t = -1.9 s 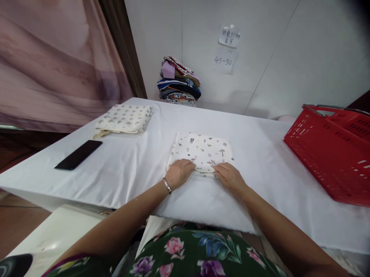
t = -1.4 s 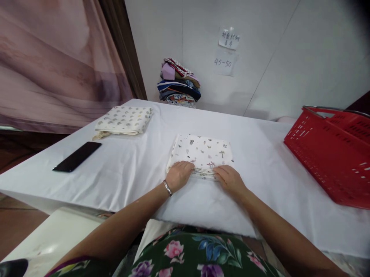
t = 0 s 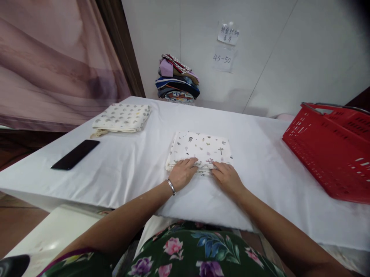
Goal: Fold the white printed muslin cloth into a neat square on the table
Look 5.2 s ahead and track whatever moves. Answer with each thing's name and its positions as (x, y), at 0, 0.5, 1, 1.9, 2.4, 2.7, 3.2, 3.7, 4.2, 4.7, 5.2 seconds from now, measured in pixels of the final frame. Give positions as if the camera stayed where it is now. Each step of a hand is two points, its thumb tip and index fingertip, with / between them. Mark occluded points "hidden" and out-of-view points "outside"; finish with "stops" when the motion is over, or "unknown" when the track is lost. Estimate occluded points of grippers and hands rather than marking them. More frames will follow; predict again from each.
left hand: (195, 170)/(195, 170) (192, 170)/(196, 171) (192, 172)/(196, 174) (169, 167)/(172, 166) (167, 169)/(168, 166) stops
right hand: (215, 173)/(213, 173) (217, 173)/(213, 176) (215, 175)/(208, 169) (213, 176)/(208, 171) (183, 168)/(180, 169) (173, 165)/(173, 169) (172, 168)/(172, 169) (173, 166)/(173, 169) (172, 167)/(173, 170) stops

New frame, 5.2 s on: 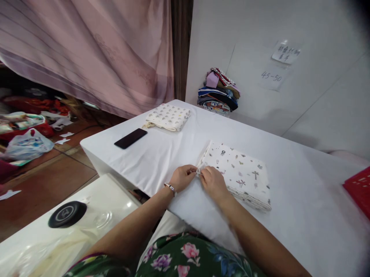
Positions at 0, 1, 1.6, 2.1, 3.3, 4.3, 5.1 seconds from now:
left hand: (195, 173)/(198, 172) (194, 170)/(197, 162) (214, 171)/(213, 159) (211, 163)/(212, 155) (209, 159)/(206, 152) (209, 151)/(206, 155) (214, 149)/(211, 143)
right hand: (201, 174)/(202, 177) (215, 188)/(211, 175) (236, 210)/(238, 192) (271, 199)/(271, 191) (252, 171)/(253, 160) (235, 164)/(235, 155) (234, 164)/(233, 156)

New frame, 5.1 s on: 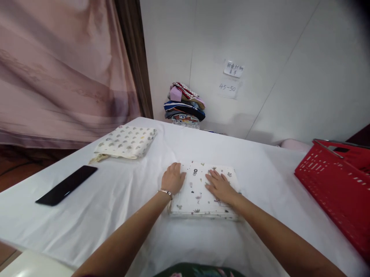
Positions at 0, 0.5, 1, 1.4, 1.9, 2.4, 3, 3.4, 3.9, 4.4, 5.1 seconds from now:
white printed muslin cloth: (203, 189) (206, 188) (207, 187) (209, 189) (210, 188) (210, 188) (209, 188) (209, 190) (208, 192) (209, 192) (219, 195)
left hand: (184, 173)/(181, 166) (190, 182)/(187, 171) (183, 180)/(179, 170) (182, 202)/(187, 189) (190, 217)/(200, 201) (191, 208)/(203, 195) (204, 211)/(216, 194) (193, 207)/(207, 193) (190, 209)/(205, 195) (188, 212)/(205, 195) (177, 181)/(192, 161)
right hand: (207, 184)/(206, 174) (214, 177)/(215, 168) (234, 188)/(242, 178) (240, 198)/(244, 190) (245, 196)/(244, 185) (246, 194)/(245, 181) (247, 194)/(242, 182) (246, 208)/(244, 192) (247, 239)/(240, 207) (245, 223)/(240, 212) (263, 176)/(259, 163)

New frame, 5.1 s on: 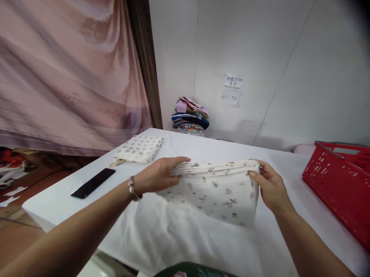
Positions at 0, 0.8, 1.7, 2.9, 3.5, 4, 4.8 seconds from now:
white printed muslin cloth: (211, 189) (205, 209) (205, 208) (205, 208) (202, 207) (203, 207) (207, 207)
left hand: (176, 176)/(189, 160) (187, 183)/(187, 182) (187, 177)/(184, 179) (188, 176)/(185, 180) (175, 181)/(174, 182) stops
right hand: (251, 173)/(250, 162) (222, 180)/(219, 177) (220, 176)/(220, 177) (200, 185)/(199, 175) (192, 180)/(191, 177) (200, 179)/(199, 179) (226, 179)/(226, 173)

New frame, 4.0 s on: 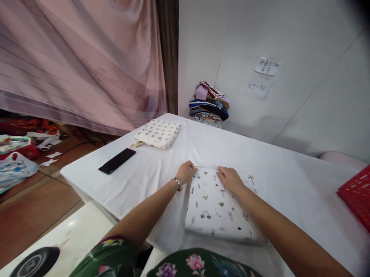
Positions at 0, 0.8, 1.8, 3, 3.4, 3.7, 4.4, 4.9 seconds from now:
white printed muslin cloth: (221, 202) (224, 202) (220, 200) (222, 201) (223, 200) (223, 202) (224, 205) (242, 165)
left hand: (195, 169)/(193, 170) (194, 171)/(192, 172) (198, 166)/(197, 166) (213, 181)/(211, 170) (211, 168)/(209, 171) (210, 169)/(205, 172) (209, 172)/(215, 170) (217, 146)/(216, 144)
right hand: (219, 173)/(217, 172) (247, 178)/(246, 171) (249, 176)/(248, 177) (229, 182)/(229, 171) (239, 174)/(235, 173) (240, 179)/(239, 176) (248, 184)/(247, 179) (278, 164)/(268, 145)

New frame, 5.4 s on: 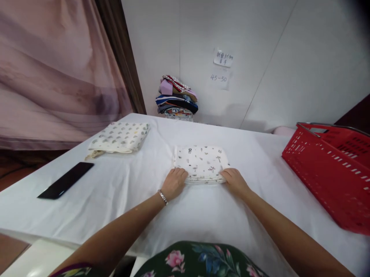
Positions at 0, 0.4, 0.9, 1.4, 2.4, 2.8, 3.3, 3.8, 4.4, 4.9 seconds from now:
left hand: (182, 182)/(188, 179) (183, 186)/(188, 179) (193, 181)/(194, 178) (195, 179)/(194, 180) (190, 183)/(189, 183) (184, 185)/(186, 183) (181, 183)/(183, 184) (174, 175)/(173, 175) (179, 162)/(174, 167) (178, 159)/(174, 165)
right hand: (228, 180)/(219, 176) (230, 186)/(221, 179) (221, 180)/(218, 181) (220, 181)/(217, 181) (219, 184)/(216, 182) (221, 185)/(216, 184) (204, 193)/(199, 180) (205, 193)/(199, 180) (214, 167)/(214, 158) (215, 169)/(216, 162)

